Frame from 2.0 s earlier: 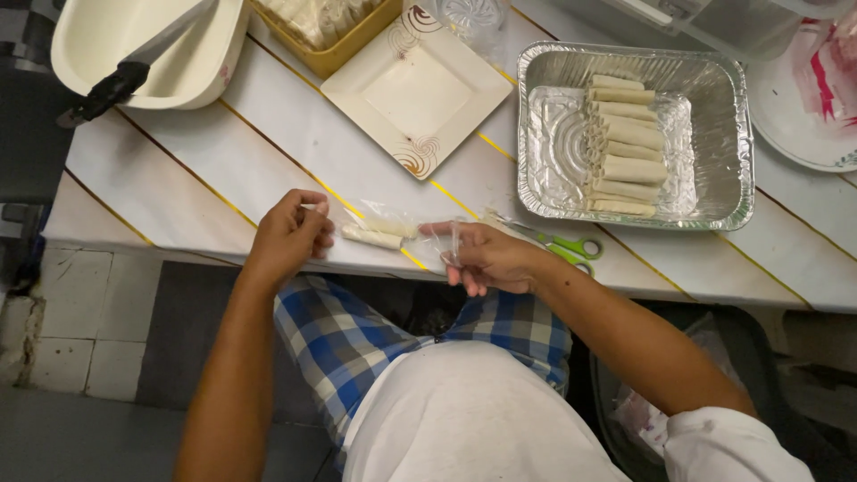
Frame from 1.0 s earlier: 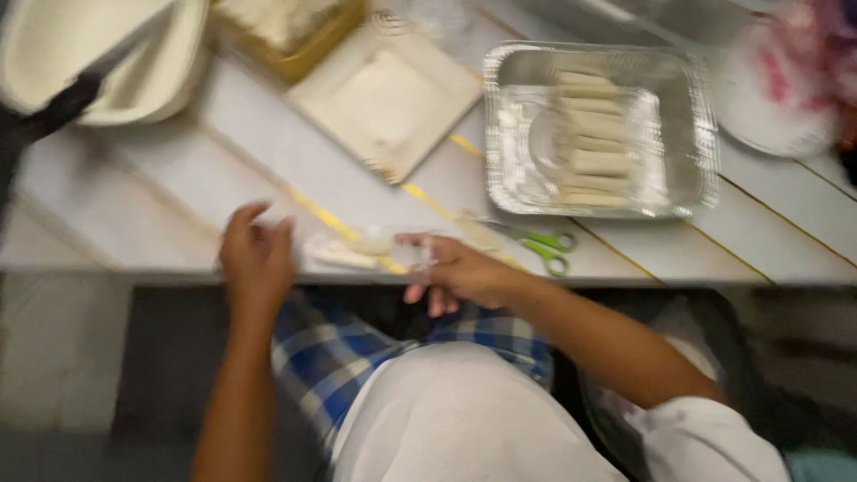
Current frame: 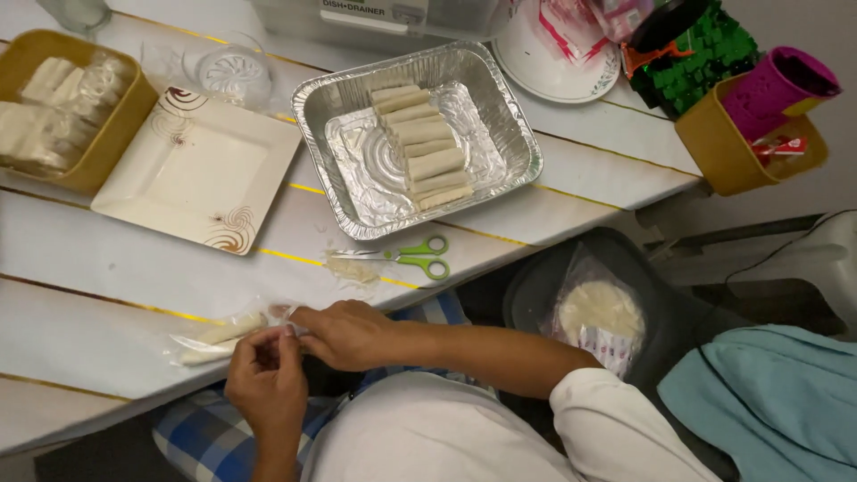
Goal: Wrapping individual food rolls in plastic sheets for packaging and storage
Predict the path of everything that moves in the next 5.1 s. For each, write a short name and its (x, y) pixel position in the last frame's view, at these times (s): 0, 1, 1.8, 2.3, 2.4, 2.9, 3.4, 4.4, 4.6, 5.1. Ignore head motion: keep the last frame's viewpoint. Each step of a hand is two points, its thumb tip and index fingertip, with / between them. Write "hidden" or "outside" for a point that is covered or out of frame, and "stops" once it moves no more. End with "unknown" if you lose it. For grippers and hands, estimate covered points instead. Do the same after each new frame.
clear plastic bag of rolls: (228, 335) (228, 303) (229, 292) (228, 294) (228, 294) (226, 295) (224, 294) (184, 294) stops
pale spring roll: (410, 114) (410, 114) (410, 114) (410, 114) (410, 114) (397, 101) (394, 96) (315, 245) (307, 260) (313, 281)
left hand: (282, 328)/(279, 332) (279, 322)/(273, 324) (279, 316)/(274, 315) (280, 316)/(277, 317) (280, 316)/(276, 317) (280, 317)/(277, 320) (281, 318)/(277, 319) (296, 299)/(258, 277) (307, 294)/(260, 261) (304, 292)/(297, 281)
right hand: (300, 343)/(289, 319) (422, 136)/(416, 119) (412, 100)/(409, 90) (407, 103)/(408, 100) (407, 105)/(408, 101) (411, 109)/(411, 102) (412, 113)/(407, 100) (325, 250)/(312, 237) (318, 265)/(305, 250) (315, 288)/(302, 271)

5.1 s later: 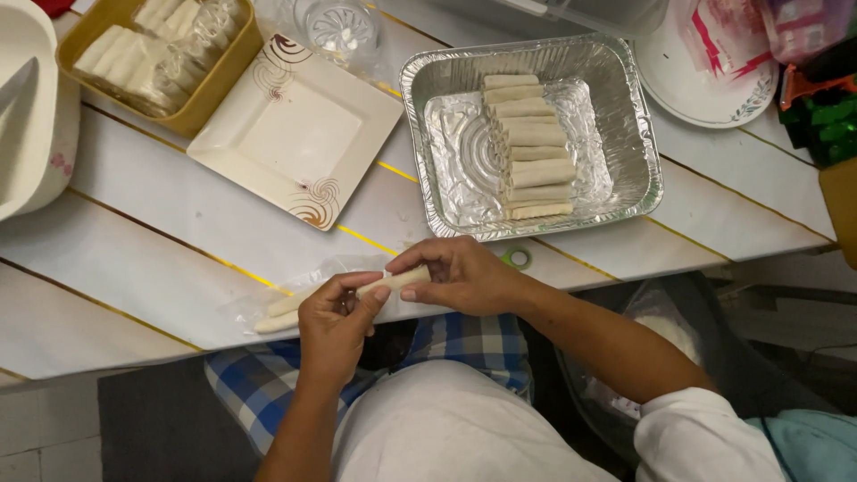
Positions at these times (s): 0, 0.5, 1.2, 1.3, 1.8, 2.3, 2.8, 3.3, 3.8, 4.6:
clear plastic bag of rolls: (289, 305) (289, 305) (289, 305) (289, 305) (289, 305) (289, 305) (289, 305) (314, 313) (277, 342) (270, 342)
pale spring roll: (394, 281) (394, 287) (393, 297) (393, 298) (358, 288) (416, 299) (431, 278) (408, 299) (373, 308) (377, 304)
left hand: (382, 289)/(376, 275) (357, 279)/(365, 268) (384, 301)/(378, 287) (383, 302)/(377, 288) (349, 297)/(338, 289) (415, 335)/(405, 314) (395, 295)/(364, 298) (375, 310)/(368, 312) (364, 329)/(363, 335) (352, 330)/(351, 339)
right hand: (401, 295)/(388, 272) (404, 294)/(395, 279) (405, 304)/(395, 287) (406, 313)/(396, 288) (413, 319)/(407, 279) (422, 293)/(411, 294) (437, 301)/(427, 277) (413, 311)/(399, 291) (380, 316)/(366, 300) (383, 311)/(371, 295)

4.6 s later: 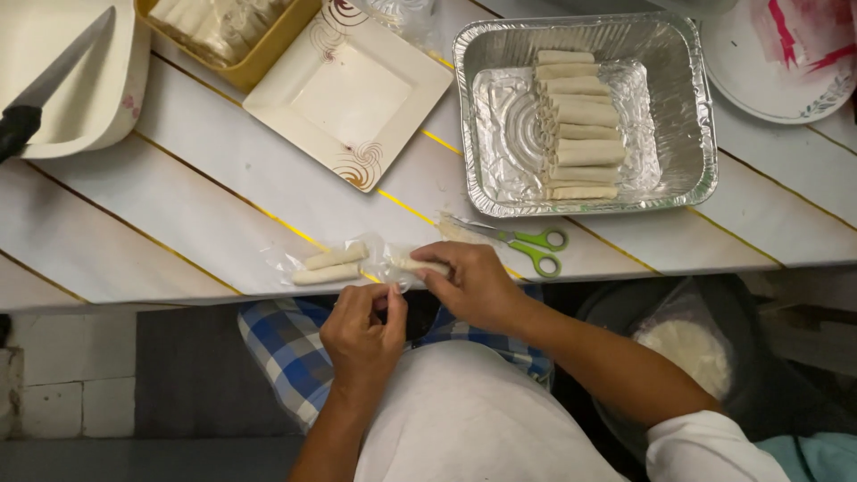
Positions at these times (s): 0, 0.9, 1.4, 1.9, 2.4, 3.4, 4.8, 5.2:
clear plastic bag of rolls: (337, 262) (313, 268) (310, 267) (317, 266) (321, 269) (310, 268) (296, 281) (293, 284)
pale spring roll: (418, 265) (369, 255) (356, 258) (348, 253) (352, 256) (322, 246) hidden hidden
left hand: (393, 286)/(392, 294) (386, 284)/(385, 292) (386, 282)/(385, 290) (394, 287)/(393, 295) (393, 285)/(392, 293) (303, 254)/(298, 241) (304, 258)/(291, 230) (299, 237)/(288, 217)
right hand: (423, 272)/(413, 257) (386, 265)/(378, 247) (386, 274)/(362, 241) (390, 263)/(365, 224) (391, 264)/(364, 243) (361, 239)/(343, 234) (301, 232)/(295, 224) (310, 238)/(300, 216)

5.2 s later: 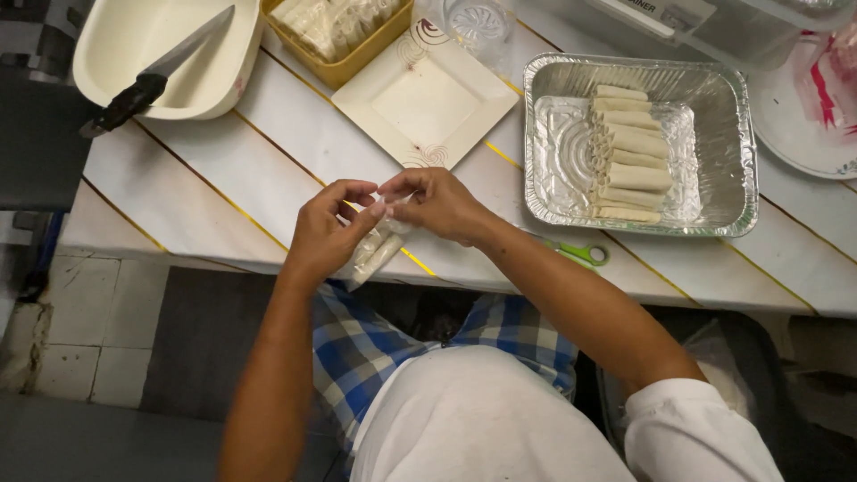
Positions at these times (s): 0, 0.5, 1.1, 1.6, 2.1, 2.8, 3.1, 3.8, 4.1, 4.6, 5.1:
clear plastic bag of rolls: (375, 246) (382, 237) (381, 241) (377, 239) (370, 242) (373, 239) (383, 254) (374, 261) (375, 261) (393, 277) (400, 282)
left hand: (382, 207)/(373, 190) (370, 200)/(368, 176) (376, 199)/(372, 179) (376, 186)/(372, 166) (364, 179)/(354, 160) (381, 253)/(379, 221) (347, 247)/(389, 230) (327, 251)/(380, 228) (337, 246)/(391, 233) (359, 267)/(416, 242) (372, 271)/(418, 254)
right hand: (385, 213)/(379, 193) (408, 220)/(395, 179) (415, 209)/(407, 202) (402, 231)/(401, 177) (382, 206)/(379, 192) (365, 192)/(358, 191) (373, 216)/(363, 207) (370, 253)/(359, 243) (369, 248)/(370, 247) (364, 260)/(379, 257) (382, 262)/(396, 263)

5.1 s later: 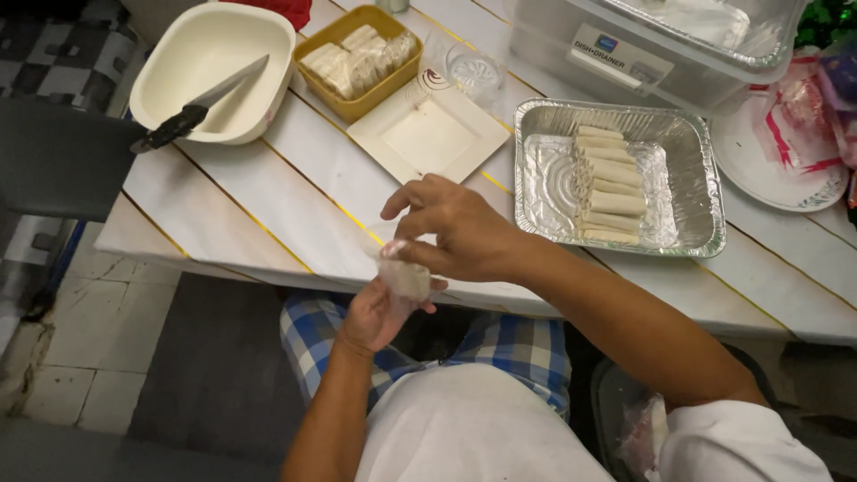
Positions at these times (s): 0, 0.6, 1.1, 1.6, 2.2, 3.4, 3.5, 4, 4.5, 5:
clear plastic bag of rolls: (403, 274) (408, 286) (406, 278) (403, 297) (404, 267) (411, 268) (405, 266) (416, 267) (407, 232) (416, 219)
left hand: (378, 270)/(420, 257) (388, 279)/(430, 265) (379, 269)/(434, 264) (394, 305)/(435, 290) (402, 286)/(390, 261) (422, 288)/(406, 263) (411, 278)/(397, 270) (394, 251)/(430, 258) (381, 222)/(394, 220) (399, 199)/(396, 198)
right hand: (389, 248)/(402, 251) (390, 257)/(405, 257) (393, 240)/(404, 242) (388, 278)/(389, 281) (452, 261)/(440, 255) (413, 237)/(393, 228) (412, 230)/(386, 220) (420, 242)/(383, 194) (454, 197)/(416, 174) (454, 209)/(420, 174)

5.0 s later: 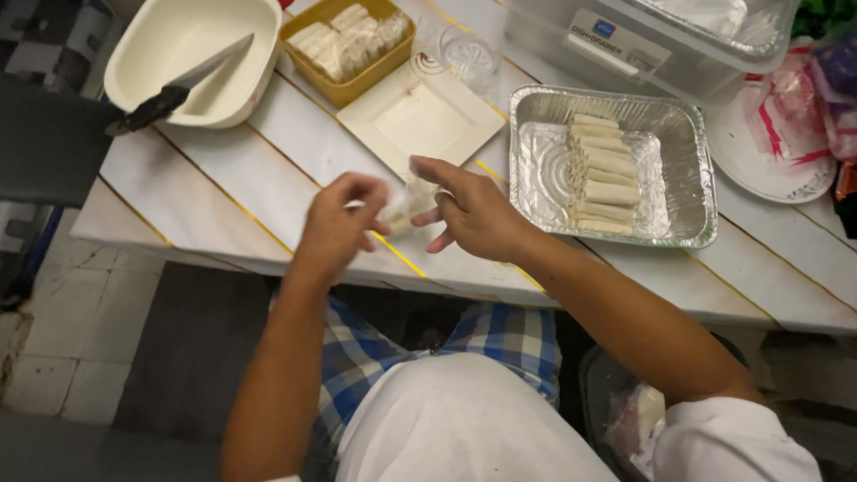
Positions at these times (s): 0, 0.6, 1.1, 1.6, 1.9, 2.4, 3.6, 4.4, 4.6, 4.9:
clear plastic bag of rolls: (406, 208) (435, 217) (430, 215) (431, 223) (425, 231) (441, 235) (445, 241) (458, 245) (454, 243) (453, 239)
left hand: (388, 187)/(385, 186) (438, 208)/(433, 206) (433, 211)/(424, 198) (419, 214)/(417, 210) (419, 209)/(413, 201) (451, 240)/(435, 234) (451, 237)/(439, 228) (445, 234)/(440, 237) (443, 232)/(438, 234) (443, 225)/(437, 230)
right hand: (445, 197)/(411, 161) (443, 212)/(452, 186) (440, 208)/(435, 200) (443, 209)/(442, 209) (441, 227)/(441, 228) (454, 213)/(456, 222) (457, 231)/(456, 231) (513, 257)/(523, 241) (576, 239)/(583, 229) (679, 201)/(690, 194)

